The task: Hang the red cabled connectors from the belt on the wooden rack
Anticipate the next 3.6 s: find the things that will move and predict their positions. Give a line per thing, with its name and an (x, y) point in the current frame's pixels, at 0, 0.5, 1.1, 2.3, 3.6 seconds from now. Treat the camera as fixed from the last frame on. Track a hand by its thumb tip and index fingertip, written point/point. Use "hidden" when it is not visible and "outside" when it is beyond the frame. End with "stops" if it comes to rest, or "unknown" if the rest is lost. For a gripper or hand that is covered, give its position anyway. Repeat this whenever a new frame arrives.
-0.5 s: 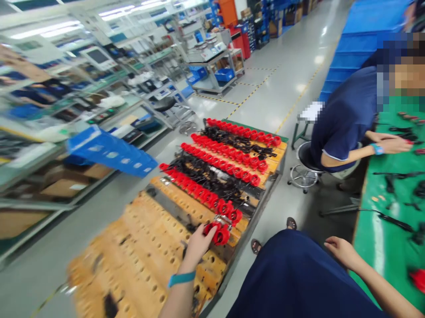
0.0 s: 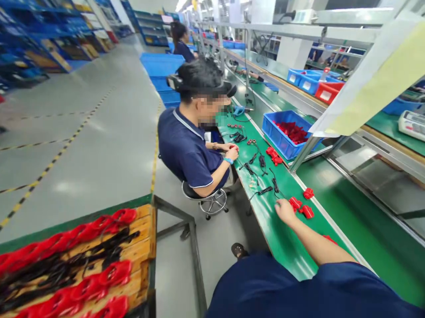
red connector with black cable: (296, 203) (296, 203) (293, 199) (242, 185) outside
right hand: (276, 205)/(275, 203) (285, 210)/(285, 207) (294, 201)/(289, 198) (240, 195)/(243, 194) outside

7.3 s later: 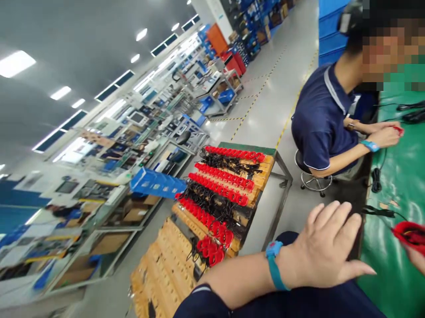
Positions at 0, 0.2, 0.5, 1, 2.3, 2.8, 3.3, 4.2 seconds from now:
red connector with black cable: hidden (316, 242) (246, 247) (135, 225) (197, 237) stops
left hand: (372, 269)/(353, 218) (327, 270)/(306, 237) (254, 267)/(249, 243) (140, 229)/(137, 227) (198, 238)/(191, 243) (197, 237)/(190, 243) (196, 237)/(196, 233) (202, 244)/(202, 242)

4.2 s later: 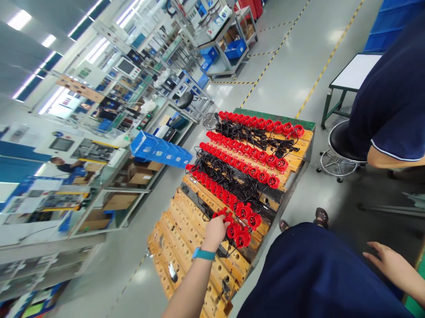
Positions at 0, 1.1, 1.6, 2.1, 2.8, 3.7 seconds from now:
right hand: (365, 252)/(364, 248) outside outside outside outside outside

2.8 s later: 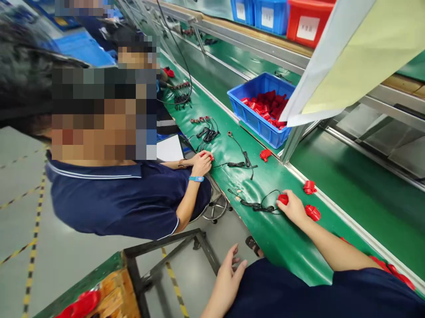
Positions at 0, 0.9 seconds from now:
red connector with black cable: (284, 200) (272, 242)
left hand: (244, 260)/(237, 246) (269, 254)/(268, 234)
right hand: (278, 201)/(282, 193) (274, 252)/(267, 227)

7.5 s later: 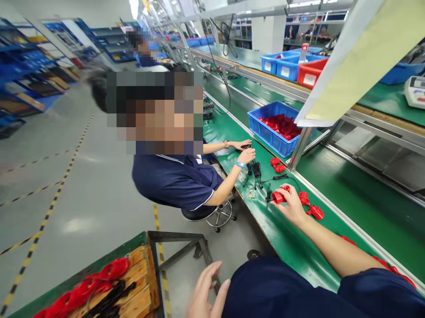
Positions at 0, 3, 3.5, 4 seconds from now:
red connector with black cable: hidden (297, 206) (303, 197) (287, 190)
right hand: (272, 203)/(274, 192) (280, 252)/(284, 248) (299, 196)/(305, 194) (287, 198)/(282, 188)

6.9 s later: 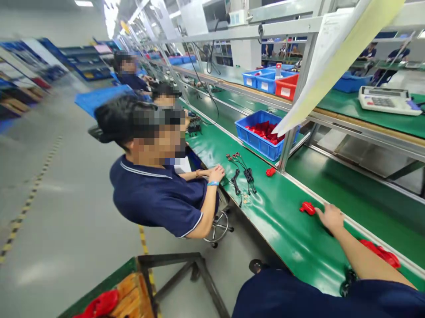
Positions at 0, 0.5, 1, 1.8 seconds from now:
red connector with black cable: hidden (361, 245) (357, 243) (310, 220)
red connector with black cable: hidden (376, 244) (376, 244) (342, 229)
right hand: (317, 207)/(324, 203) (388, 264)/(401, 273) (353, 243)/(362, 238) (343, 235)/(346, 232)

